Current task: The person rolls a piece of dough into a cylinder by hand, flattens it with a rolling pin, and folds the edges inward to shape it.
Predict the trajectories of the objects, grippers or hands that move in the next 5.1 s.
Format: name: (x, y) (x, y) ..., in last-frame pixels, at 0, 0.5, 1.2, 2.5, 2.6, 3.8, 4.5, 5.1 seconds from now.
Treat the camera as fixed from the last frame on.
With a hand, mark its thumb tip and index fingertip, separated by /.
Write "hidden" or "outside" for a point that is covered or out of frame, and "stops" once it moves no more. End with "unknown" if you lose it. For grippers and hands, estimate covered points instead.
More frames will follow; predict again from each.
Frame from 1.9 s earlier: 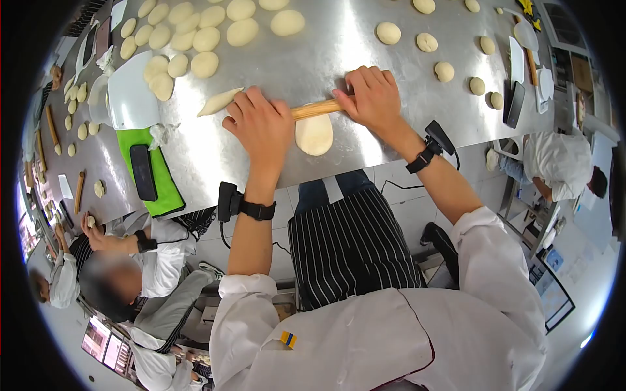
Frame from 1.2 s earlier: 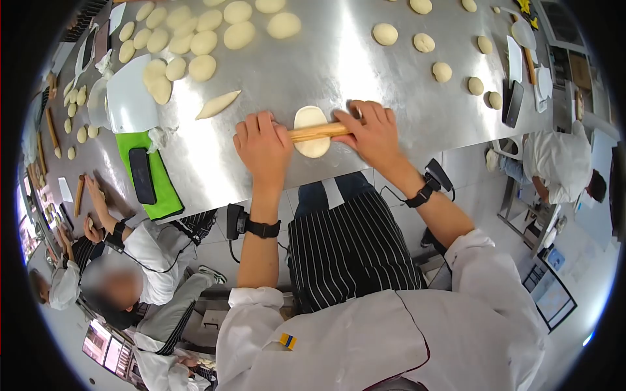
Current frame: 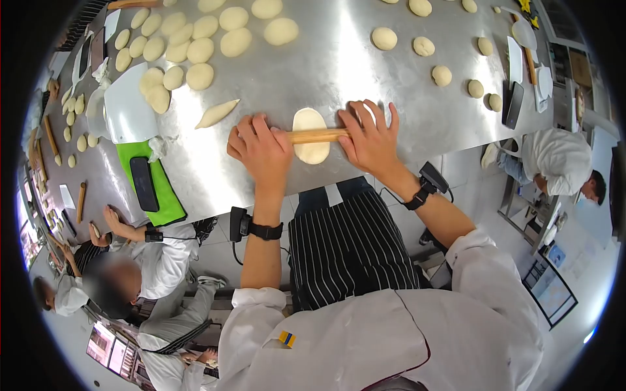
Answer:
wooden rolling pin: (313, 136) (310, 97) (369, 76) (378, 71) stops
piece of pale dough: (311, 136) (310, 135) (311, 134) (302, 121) (296, 105) (305, 132) stops
left hand: (272, 127)/(265, 116) (259, 86)/(244, 71) (305, 117)/(298, 96) (286, 119)/(289, 108) (279, 110)/(282, 98) (293, 170)/(296, 151) (307, 176)/(304, 153) (319, 183)/(306, 160)
right hand: (339, 129)/(348, 111) (336, 75)/(347, 78) (380, 106)/(394, 103) (312, 116)/(307, 107) (307, 110)/(301, 101) (335, 157)/(321, 149) (327, 171)/(313, 154) (324, 180)/(317, 158)

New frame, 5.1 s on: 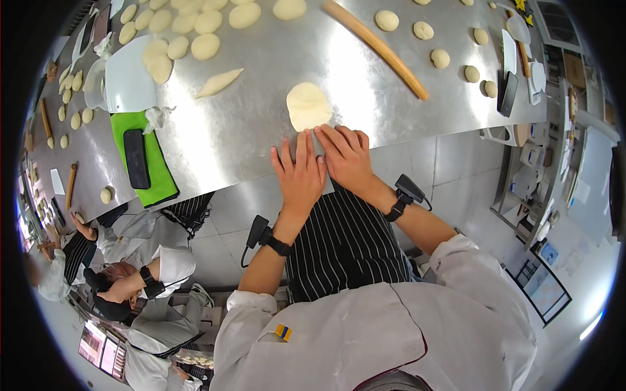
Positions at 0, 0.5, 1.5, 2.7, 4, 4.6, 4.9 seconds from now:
left hand: (320, 158)/(307, 133) (319, 156)/(310, 132) (313, 162)/(303, 136) (298, 110)/(300, 100) (297, 123)/(300, 104) (300, 108)/(300, 96) (300, 121)/(304, 111)
right hand: (325, 154)/(318, 130) (323, 155)/(318, 129) (337, 154)/(331, 130) (318, 106)/(313, 100) (319, 114)/(317, 107) (315, 108)/(309, 97) (318, 114)/(315, 108)

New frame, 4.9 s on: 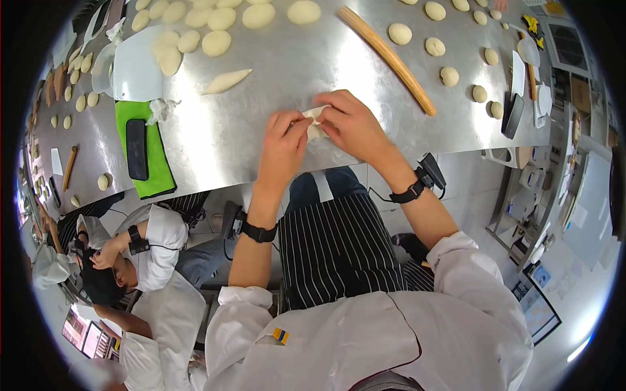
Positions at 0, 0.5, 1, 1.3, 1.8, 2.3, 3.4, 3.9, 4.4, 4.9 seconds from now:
piece of pale dough: (315, 121) (313, 120) (315, 124) (316, 125) (316, 127) (322, 133) (330, 142) (327, 144) (324, 131) (324, 110)
left hand: (305, 128)/(310, 118) (303, 145)/(309, 132) (311, 149)/(315, 136) (306, 132)/(310, 122) (311, 140)/(312, 134) (314, 146)/(311, 136) (327, 149)/(325, 124) (328, 150)/(313, 123) (330, 144)/(311, 116) (326, 112)/(313, 85)
right hand: (324, 122)/(322, 116) (333, 130)/(327, 124) (328, 139)/(323, 130) (325, 133)/(322, 126) (330, 136)/(326, 130) (332, 143)/(330, 135) (332, 142)/(336, 116) (326, 146)/(330, 114) (324, 142)/(328, 110) (322, 113)/(329, 80)

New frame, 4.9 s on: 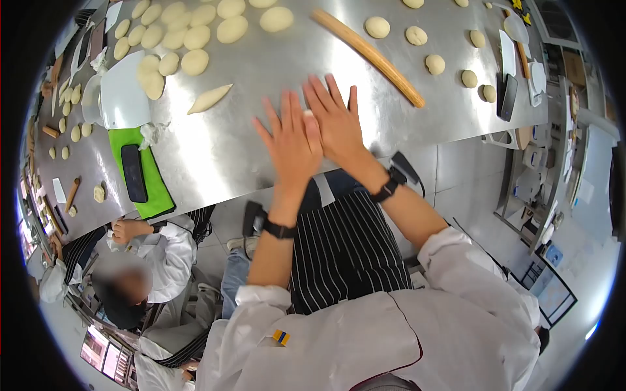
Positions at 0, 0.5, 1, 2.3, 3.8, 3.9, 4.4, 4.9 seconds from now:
piece of pale dough: (308, 115) (310, 110) (312, 114) (313, 110) (312, 113) (311, 99) (316, 108) (317, 118)
left hand: (310, 118)/(294, 92) (303, 104)/(289, 78) (297, 114)/(284, 87) (303, 103)/(287, 80) (314, 126)/(297, 100) (309, 102)/(292, 77) (303, 109)/(287, 82) (298, 122)/(284, 95)
right hand: (306, 119)/(309, 85) (309, 103)/(311, 74) (324, 110)/(325, 80) (316, 98)/(315, 71) (310, 121)/(316, 86) (308, 101)/(311, 67) (319, 113)/(325, 79) (330, 111)/(330, 81)

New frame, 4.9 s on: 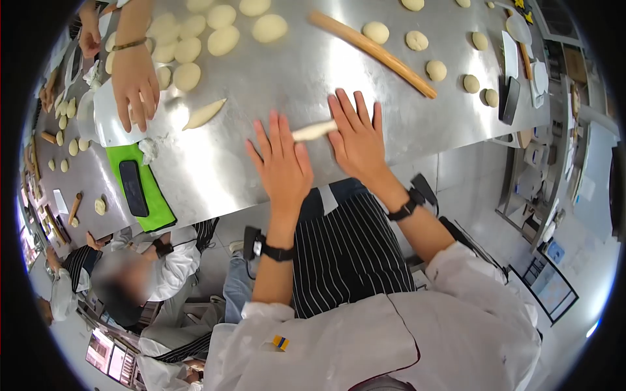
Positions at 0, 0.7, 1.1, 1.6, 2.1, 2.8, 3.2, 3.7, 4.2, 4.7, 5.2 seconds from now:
piece of pale dough: (314, 131) (305, 117) (315, 128) (315, 114) (322, 126) (320, 123) (325, 132) (322, 118) (318, 109) (319, 121) (319, 119)
left hand: (295, 136)/(280, 108) (302, 133)/(285, 103) (319, 153)/(300, 125) (314, 139)/(296, 109) (312, 143)/(291, 116) (320, 148)/(296, 119) (326, 154)/(308, 125) (312, 132)/(291, 105) (303, 132)/(282, 106) (314, 151)/(293, 122) (313, 144)/(294, 115)
right hand: (328, 124)/(327, 92) (310, 132)/(316, 94) (323, 147)/(327, 109) (324, 129)/(331, 93) (335, 141)/(343, 106) (326, 141)/(334, 102) (332, 148)/(338, 111) (334, 126)/(342, 90) (336, 120)/(345, 85) (331, 145)/(338, 108) (332, 134)/(337, 99)

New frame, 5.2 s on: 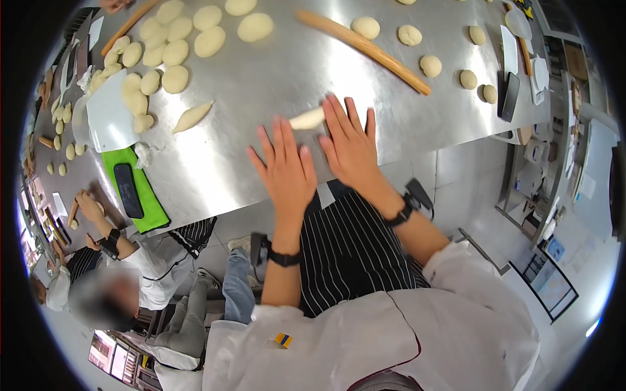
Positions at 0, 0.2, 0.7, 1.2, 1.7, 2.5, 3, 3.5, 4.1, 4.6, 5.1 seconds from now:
piece of pale dough: (307, 119) (307, 117) (309, 123) (307, 115) (311, 122) (309, 116) (307, 103) (306, 111) (305, 112) (306, 110) (262, 76)
left hand: (302, 144)/(282, 116) (300, 147)/(281, 119) (298, 144)/(275, 115) (290, 144)/(268, 112) (317, 149)/(300, 116) (305, 141)/(289, 109) (295, 128)/(275, 97) (290, 138)/(270, 109) (290, 124)/(287, 108) (298, 130)/(289, 111) (244, 96)/(239, 75)
right hand: (321, 134)/(326, 98) (323, 137)/(329, 102) (326, 125)/(333, 89) (332, 119)/(340, 82) (320, 143)/(318, 107) (326, 132)/(330, 96) (326, 118)/(330, 83) (332, 119)/(337, 84) (320, 116)/(318, 95) (320, 110)/(315, 94) (285, 79)/(279, 66)

